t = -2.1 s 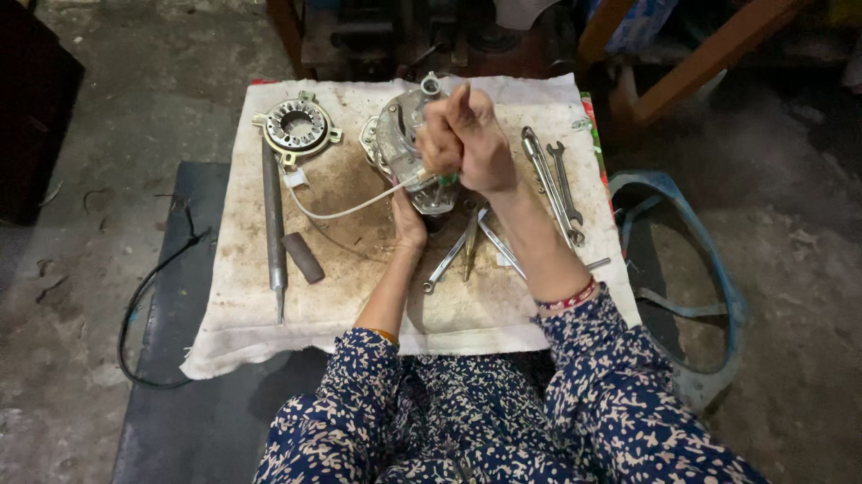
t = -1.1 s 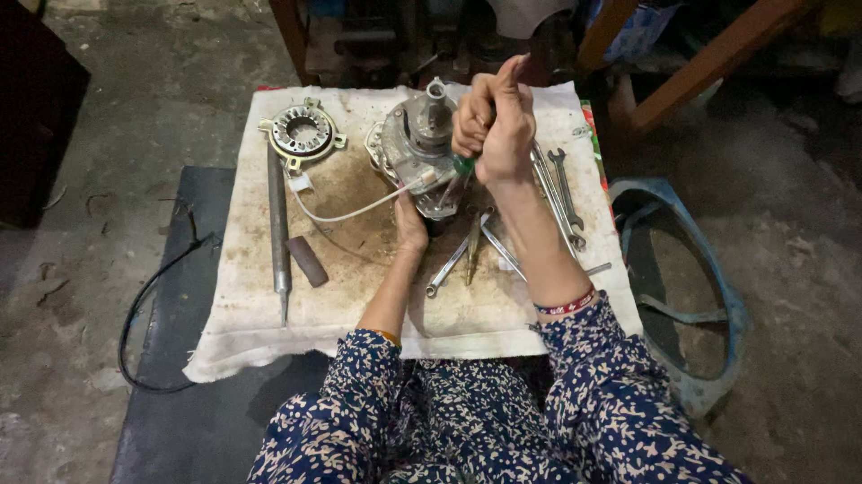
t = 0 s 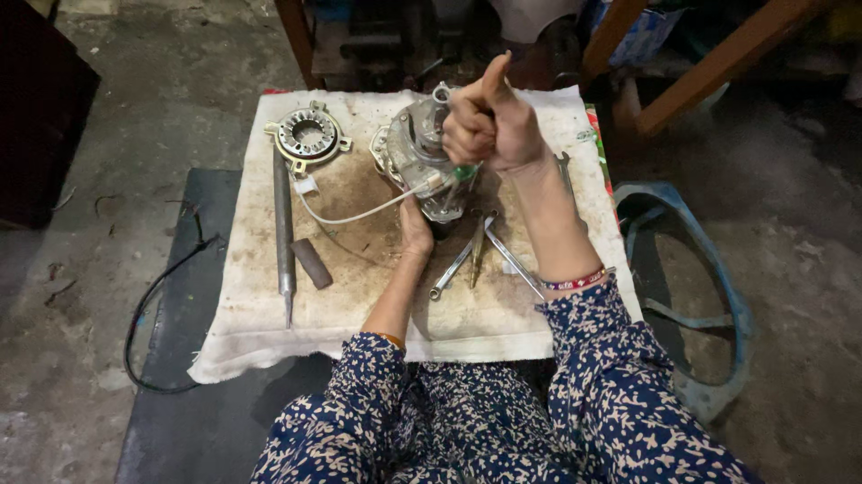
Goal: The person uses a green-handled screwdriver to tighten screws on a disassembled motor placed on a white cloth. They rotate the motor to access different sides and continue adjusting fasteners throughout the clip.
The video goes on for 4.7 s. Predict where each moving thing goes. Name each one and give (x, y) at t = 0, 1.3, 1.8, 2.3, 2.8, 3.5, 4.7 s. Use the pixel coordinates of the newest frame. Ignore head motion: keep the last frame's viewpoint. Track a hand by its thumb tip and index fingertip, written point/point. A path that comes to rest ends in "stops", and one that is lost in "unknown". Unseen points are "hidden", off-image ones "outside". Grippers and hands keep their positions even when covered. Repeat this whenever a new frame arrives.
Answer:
green-handled screwdriver: (462, 172) (466, 165) (471, 158) (474, 152) (456, 156) stops
left hand: (405, 191)/(427, 179) (407, 190)/(430, 181) (406, 191)/(427, 182) (410, 190)/(432, 183) (405, 205)/(422, 194) (430, 229)/(420, 216) (430, 229)/(424, 217)
right hand: (505, 67)/(496, 129) (496, 69)/(474, 110) (496, 87)/(475, 119) (458, 143)/(475, 135) (470, 222)/(495, 207) (484, 249)/(494, 242) (485, 248)/(493, 243)

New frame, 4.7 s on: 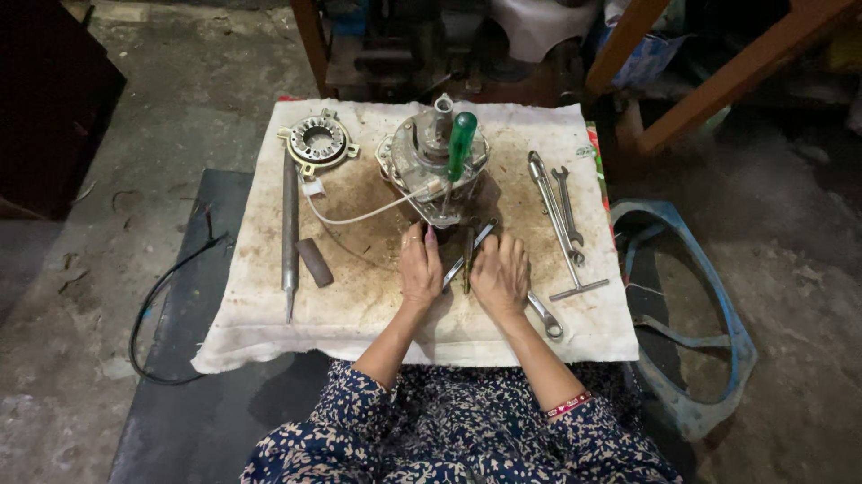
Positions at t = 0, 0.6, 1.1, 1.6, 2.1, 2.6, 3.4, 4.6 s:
green-handled screwdriver: (457, 164) (457, 164) (456, 163) (440, 172) (442, 164) (444, 147) (453, 161) (460, 172)
left hand: (428, 233)/(422, 221) (427, 235)/(423, 224) (428, 234)/(422, 222) (428, 233)/(423, 223) (428, 233)/(425, 223) (428, 231)/(426, 227) (439, 240)/(421, 223) (446, 241)/(429, 223)
right hand: (480, 254)/(488, 249) (482, 243)/(490, 239) (439, 212)/(451, 206) (438, 212)/(448, 210) (439, 212)/(449, 210) (439, 156)/(481, 129) (432, 146)/(444, 115) (478, 102)/(461, 128)

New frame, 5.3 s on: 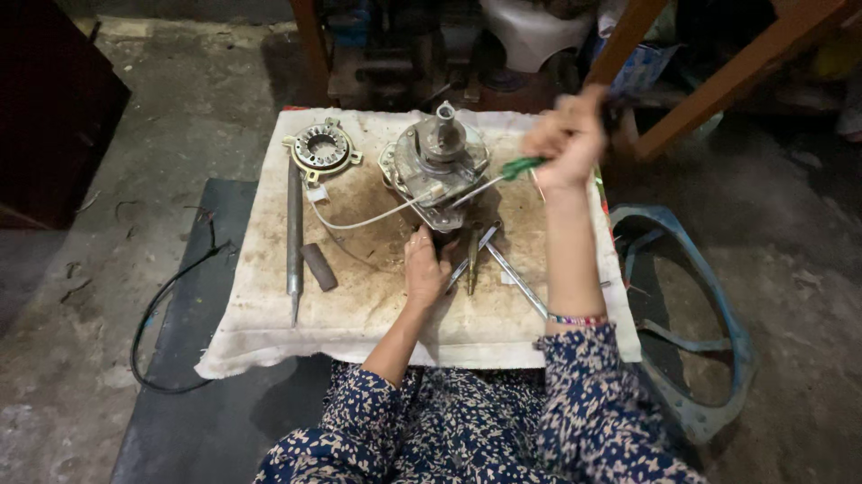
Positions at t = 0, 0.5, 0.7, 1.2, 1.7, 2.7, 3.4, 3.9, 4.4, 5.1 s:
green-handled screwdriver: (509, 172) (505, 223) stops
small amber-handled screwdriver: (473, 261) (473, 261) (470, 268) (481, 208) (444, 194) (434, 196) (430, 198) (443, 203) hidden hidden
right hand: (596, 89)/(574, 133) (517, 210)/(516, 212) (464, 245)/(484, 237) (508, 190)/(510, 185) (479, 172)/(480, 160) (468, 173)/(474, 162) (456, 173)/(452, 169) (474, 156)/(470, 160) (476, 155)/(465, 185) (476, 136)/(472, 175)

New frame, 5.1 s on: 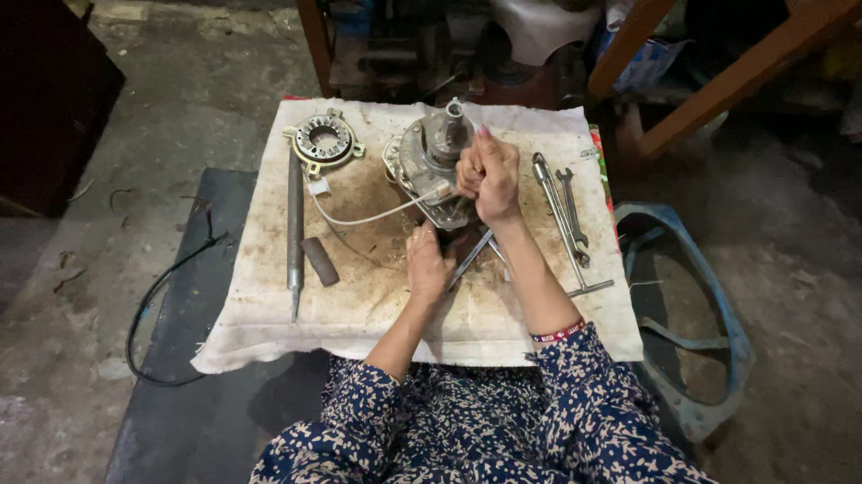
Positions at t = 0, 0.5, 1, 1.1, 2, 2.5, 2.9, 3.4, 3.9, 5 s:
right hand: (486, 132)/(481, 171) (493, 126)/(473, 158) (468, 137)/(471, 177) (466, 136)/(473, 179) (506, 117)/(485, 152) (470, 121)/(457, 154) (465, 136)/(449, 169) (478, 129)/(465, 155) (507, 118)/(481, 147) (491, 117)/(473, 149)

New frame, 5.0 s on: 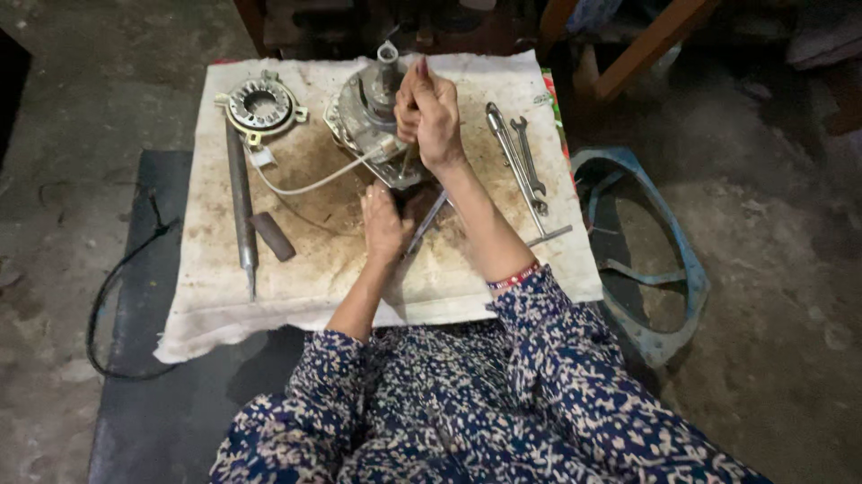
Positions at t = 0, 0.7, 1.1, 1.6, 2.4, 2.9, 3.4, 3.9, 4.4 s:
right hand: (425, 63)/(412, 101) (419, 71)/(415, 96) (437, 66)/(410, 104) (436, 65)/(414, 102) (419, 66)/(399, 112) (418, 68)/(404, 105) (399, 73)/(389, 110) (406, 79)/(403, 121) (396, 78)/(404, 125)

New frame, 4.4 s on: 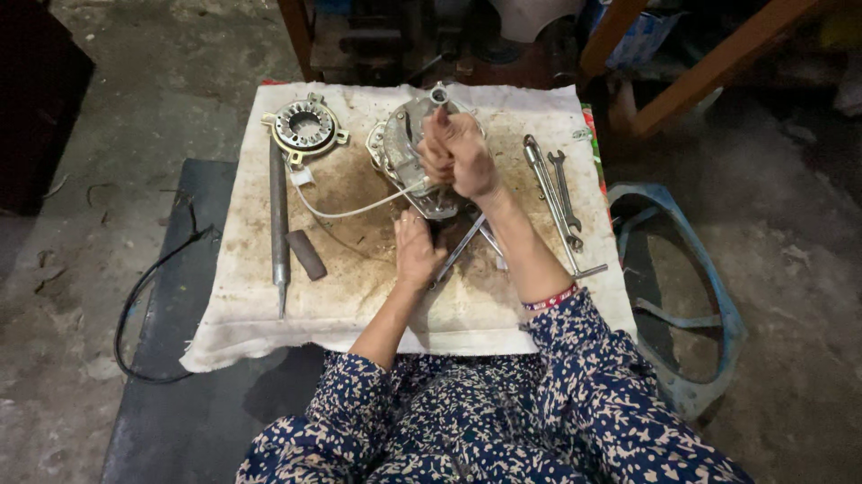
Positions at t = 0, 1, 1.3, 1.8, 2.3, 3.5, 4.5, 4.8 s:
right hand: (449, 114)/(450, 157) (492, 103)/(472, 147) (488, 118)/(464, 152) (470, 115)/(464, 159) (494, 105)/(487, 111) (484, 128)/(468, 156) (466, 109)/(452, 149) (479, 112)/(467, 134)

